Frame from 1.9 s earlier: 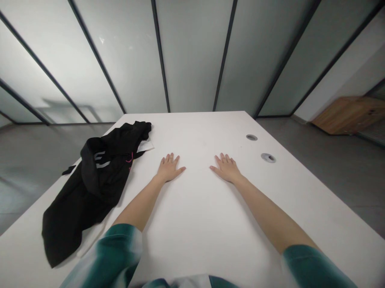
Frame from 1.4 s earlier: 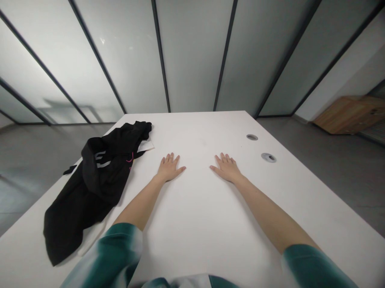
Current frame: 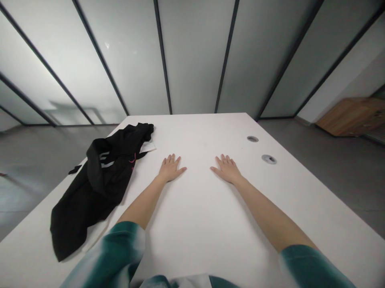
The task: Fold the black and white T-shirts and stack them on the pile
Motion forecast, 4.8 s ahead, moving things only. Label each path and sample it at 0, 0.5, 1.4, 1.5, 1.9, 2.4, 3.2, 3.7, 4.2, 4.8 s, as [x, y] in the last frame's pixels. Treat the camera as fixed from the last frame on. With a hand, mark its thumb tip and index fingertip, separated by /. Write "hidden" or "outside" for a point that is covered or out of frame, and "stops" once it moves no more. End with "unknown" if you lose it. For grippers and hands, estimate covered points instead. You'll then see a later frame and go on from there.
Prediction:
black T-shirt with white Nike logo: [111, 162] [111, 162] [137, 151] [157, 152] [193, 162] [184, 157] [189, 159] [192, 161] [195, 163] [193, 152]
right hand: [210, 167]/[216, 157] [210, 167]/[216, 157] [211, 167]/[216, 158] [214, 163]/[216, 157] [235, 155]/[225, 152] [214, 165]/[216, 157] [226, 152]/[231, 161] [238, 153]/[234, 153] [247, 134]/[248, 138] [210, 169]/[211, 163]

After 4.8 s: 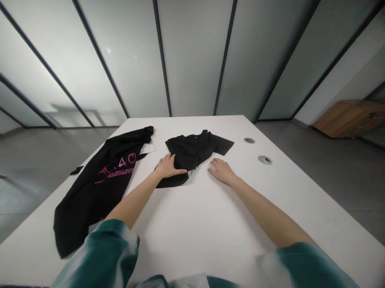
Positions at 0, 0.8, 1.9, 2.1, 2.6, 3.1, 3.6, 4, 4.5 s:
black T-shirt with white Nike logo: [191, 153] [194, 159] [201, 157] [198, 156] [196, 158] [193, 159] [195, 159] [195, 160] [195, 162]
left hand: [186, 171]/[175, 156] [181, 150]/[186, 152] [189, 167]/[182, 156] [182, 160]/[174, 149] [189, 168]/[184, 157] [188, 173]/[183, 160] [194, 173]/[186, 161] [193, 175]/[186, 162] [190, 181]/[186, 164]
right hand: [209, 170]/[209, 164] [197, 154]/[197, 153] [219, 159]/[223, 149] [214, 164]/[215, 153] [215, 158]/[214, 154] [227, 148]/[231, 144] [222, 156]/[219, 150] [217, 168]/[217, 165] [224, 168]/[219, 161]

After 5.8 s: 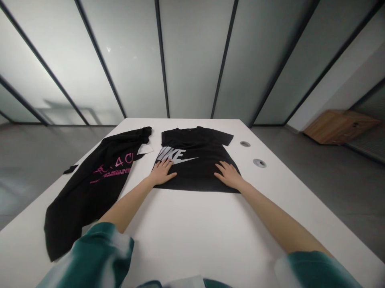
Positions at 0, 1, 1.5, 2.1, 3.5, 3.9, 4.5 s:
black T-shirt with white Nike logo: [194, 157] [195, 169] [194, 170] [194, 172] stops
left hand: [176, 173]/[173, 163] [167, 166]/[163, 161] [172, 166]/[169, 158] [163, 144]/[158, 145] [173, 139]/[168, 138] unknown
right hand: [215, 172]/[215, 165] [214, 176]/[216, 170] [208, 170]/[211, 163] [212, 161]/[210, 162] stops

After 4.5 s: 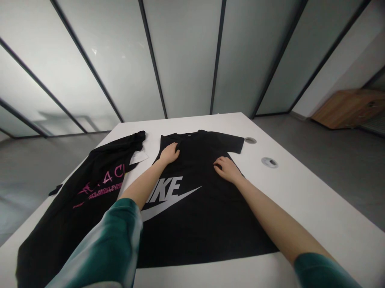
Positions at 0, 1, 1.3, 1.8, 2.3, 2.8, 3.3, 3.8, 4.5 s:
left hand: [178, 150]/[177, 143] [186, 166]/[181, 158] stops
right hand: [215, 166]/[213, 165] [217, 163]/[214, 163] [237, 150]/[234, 151] [233, 145]/[241, 144] unknown

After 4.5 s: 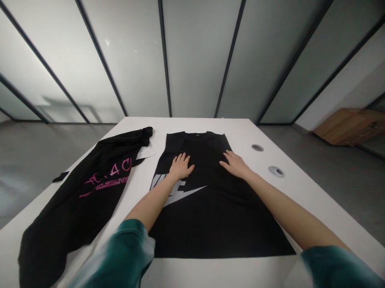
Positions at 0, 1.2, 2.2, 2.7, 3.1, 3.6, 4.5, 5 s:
black T-shirt with white Nike logo: [203, 179] [200, 177] [201, 182] [200, 162] [199, 157] [203, 182] [204, 181] [204, 185]
left hand: [194, 165]/[189, 156] [187, 163]/[184, 160] [152, 222]/[152, 206] [161, 156]/[163, 150] [178, 171]/[172, 161] [165, 192]/[168, 177] [161, 166]/[161, 168] unknown
right hand: [219, 162]/[222, 154] [217, 169]/[220, 160] [257, 224]/[250, 206] [248, 157]/[242, 154] [218, 171]/[224, 161] [247, 193]/[240, 186] [249, 176]/[245, 175] [255, 166]/[254, 169]

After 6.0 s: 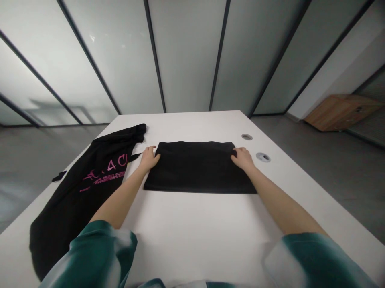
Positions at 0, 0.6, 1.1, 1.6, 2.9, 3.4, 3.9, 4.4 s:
black T-shirt with white Nike logo: [197, 166] [193, 159] [200, 159] [197, 165] [197, 158] [197, 138] [194, 151] [197, 158]
left hand: [159, 154]/[157, 148] [173, 163]/[169, 155] [186, 166]/[184, 158] [175, 159]/[170, 155] [171, 136]/[172, 137] [165, 136]/[168, 137] [173, 160]/[171, 153] [168, 158]/[169, 153]
right hand: [233, 154]/[232, 149] [211, 175]/[206, 166] [217, 165]/[215, 158] [222, 162]/[222, 159] [226, 139]/[227, 139] [232, 142]/[229, 142] [220, 158]/[218, 153] [218, 160]/[214, 161]

